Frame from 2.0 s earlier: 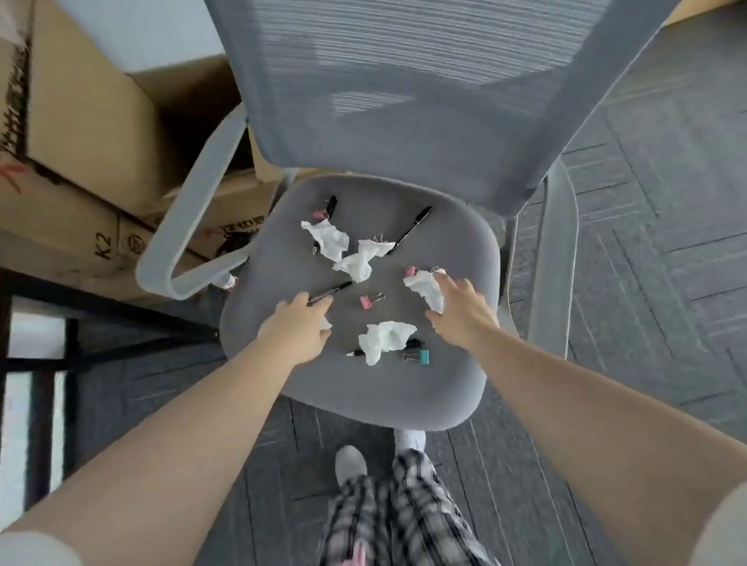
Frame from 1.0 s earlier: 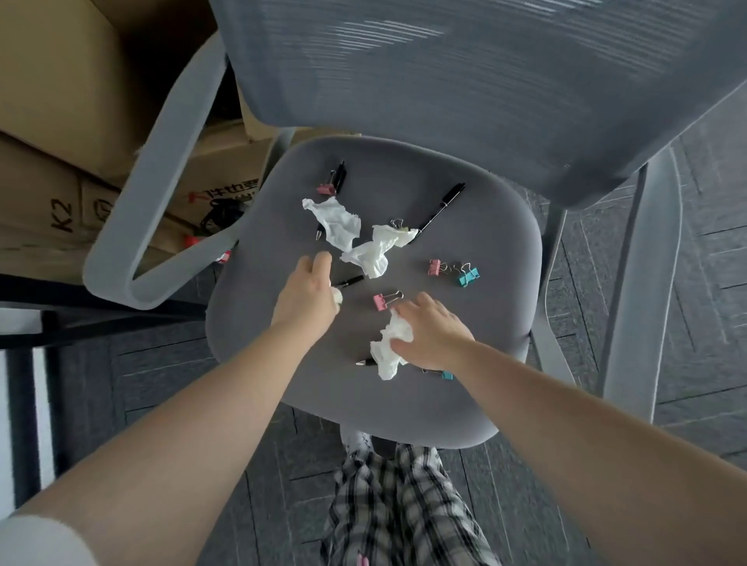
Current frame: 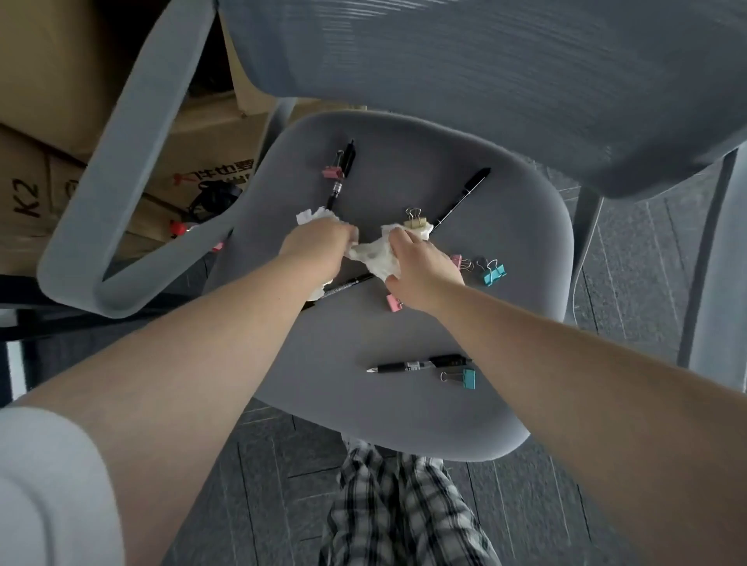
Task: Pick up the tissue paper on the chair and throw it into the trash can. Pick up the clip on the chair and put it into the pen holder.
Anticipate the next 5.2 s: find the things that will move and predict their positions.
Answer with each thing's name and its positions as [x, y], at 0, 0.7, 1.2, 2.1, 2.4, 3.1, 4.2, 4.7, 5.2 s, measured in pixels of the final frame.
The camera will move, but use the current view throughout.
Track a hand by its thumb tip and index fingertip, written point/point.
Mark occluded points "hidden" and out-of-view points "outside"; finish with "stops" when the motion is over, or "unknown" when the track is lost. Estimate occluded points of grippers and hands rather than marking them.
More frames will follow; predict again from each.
crumpled white tissue: [316, 293] [265, 373] outside outside outside outside hidden hidden hidden
crumpled white tissue: [315, 217] [289, 293] [210, 529] outside outside outside hidden hidden hidden
crumpled white tissue: [381, 253] [369, 270] [298, 425] outside outside outside hidden hidden hidden
left hand: [327, 250]/[340, 242] [279, 298]/[271, 281] [199, 548]/[193, 538] outside outside outside outside outside unknown
right hand: [399, 275]/[395, 250] [390, 284]/[384, 262] [316, 442]/[305, 419] outside outside outside outside outside unknown

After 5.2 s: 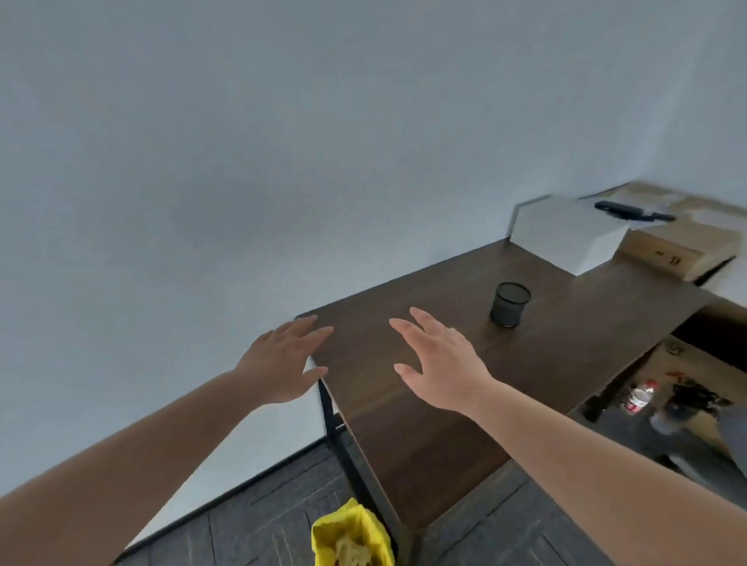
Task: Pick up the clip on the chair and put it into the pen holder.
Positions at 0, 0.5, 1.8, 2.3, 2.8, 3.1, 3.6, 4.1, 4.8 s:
left hand: [327, 363]/[333, 320] [606, 316]/[614, 268] outside outside outside outside outside outside outside
right hand: [394, 360]/[390, 315] [689, 344]/[691, 285] outside outside outside outside outside outside outside

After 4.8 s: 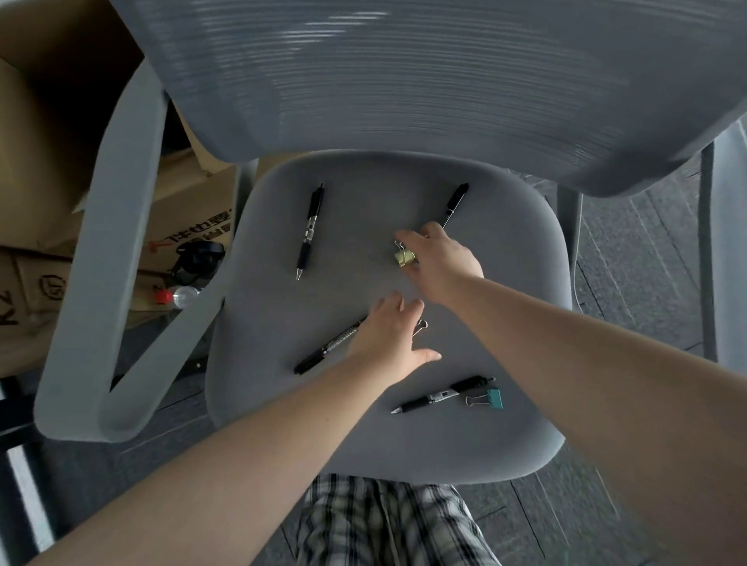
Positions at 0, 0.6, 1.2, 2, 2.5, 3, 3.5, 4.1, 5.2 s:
teal binder clip: [494, 398] [494, 398] [498, 404] hidden hidden hidden hidden hidden outside
yellow binder clip: [405, 256] [408, 260] [496, 308] [488, 316] [426, 301] [73, 452] outside hidden outside
left hand: [438, 350]/[416, 306] [399, 327]/[406, 315] [509, 423]/[502, 387] [488, 399]/[488, 394] [344, 387]/[348, 372] outside unknown
right hand: [412, 263]/[398, 237] [422, 260]/[416, 260] [496, 308]/[500, 299] [492, 316]/[488, 308] [434, 303]/[430, 308] [39, 479]/[57, 451] outside unknown

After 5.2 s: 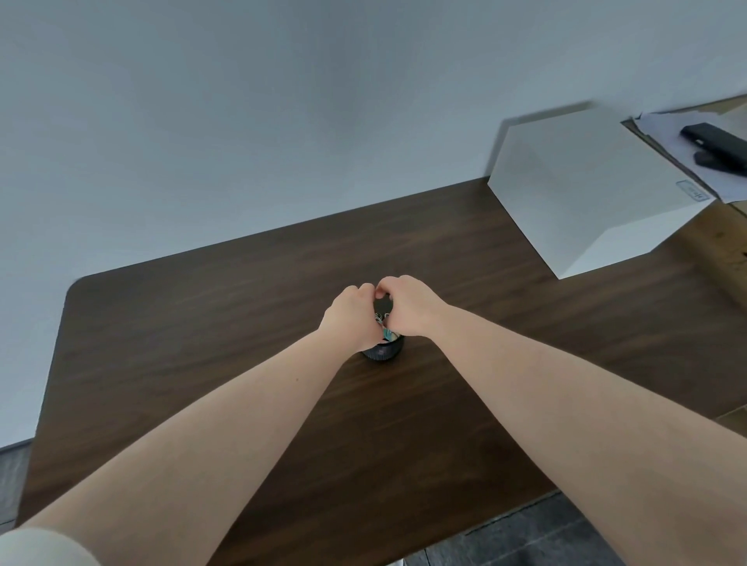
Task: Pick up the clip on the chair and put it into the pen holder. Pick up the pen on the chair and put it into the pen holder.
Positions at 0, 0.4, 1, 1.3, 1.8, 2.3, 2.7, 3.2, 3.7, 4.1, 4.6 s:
left hand: [375, 323]/[372, 299] [388, 315]/[388, 292] [456, 330]/[450, 290] [646, 431]/[645, 375] outside outside outside outside outside outside outside
right hand: [388, 319]/[376, 296] [404, 315]/[393, 291] [487, 333]/[482, 304] [693, 458]/[690, 414] outside outside outside outside outside outside outside

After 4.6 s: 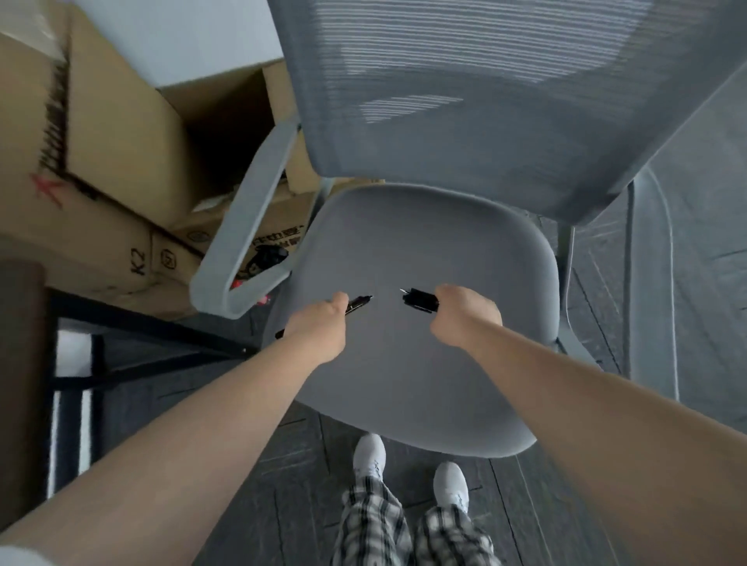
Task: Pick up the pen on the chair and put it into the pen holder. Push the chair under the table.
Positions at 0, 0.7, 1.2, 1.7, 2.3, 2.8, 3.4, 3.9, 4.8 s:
black click pen: [356, 303] [100, 511] outside outside outside outside hidden hidden hidden
black click pen: [420, 296] [124, 482] outside hidden outside outside hidden hidden hidden
black marker pen: [281, 334] outside hidden hidden hidden hidden hidden hidden hidden
black marker pen: [418, 303] [171, 451] outside outside outside outside hidden hidden hidden
left hand: [329, 320]/[336, 312] outside/[63, 532] outside unknown
right hand: [450, 316]/[442, 308] [224, 431]/[197, 461] outside outside outside outside outside outside outside

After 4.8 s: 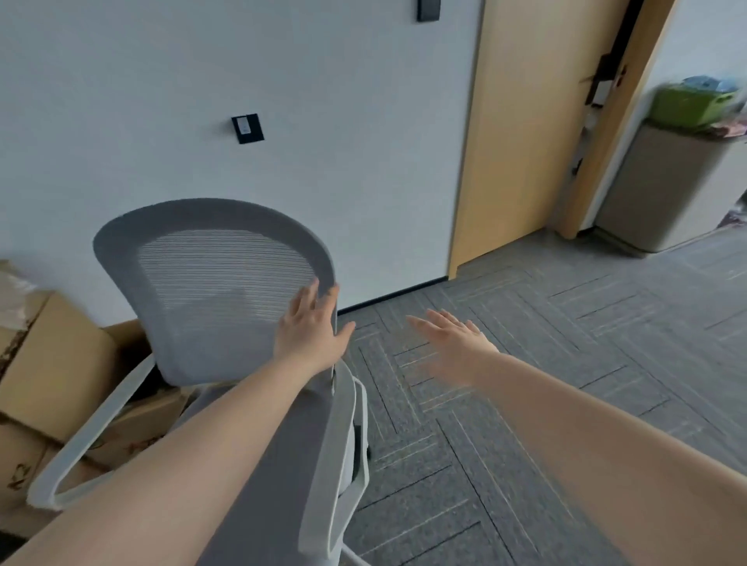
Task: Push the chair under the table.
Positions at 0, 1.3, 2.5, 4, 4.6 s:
gray mesh office chair: [257, 461] [257, 461] [241, 490] outside outside
left hand: [352, 319]/[332, 279] [241, 198]/[193, 179] [232, 240]/[191, 231] unknown
right hand: [422, 361]/[408, 311] [258, 204]/[221, 178] [205, 263]/[160, 255] outside outside

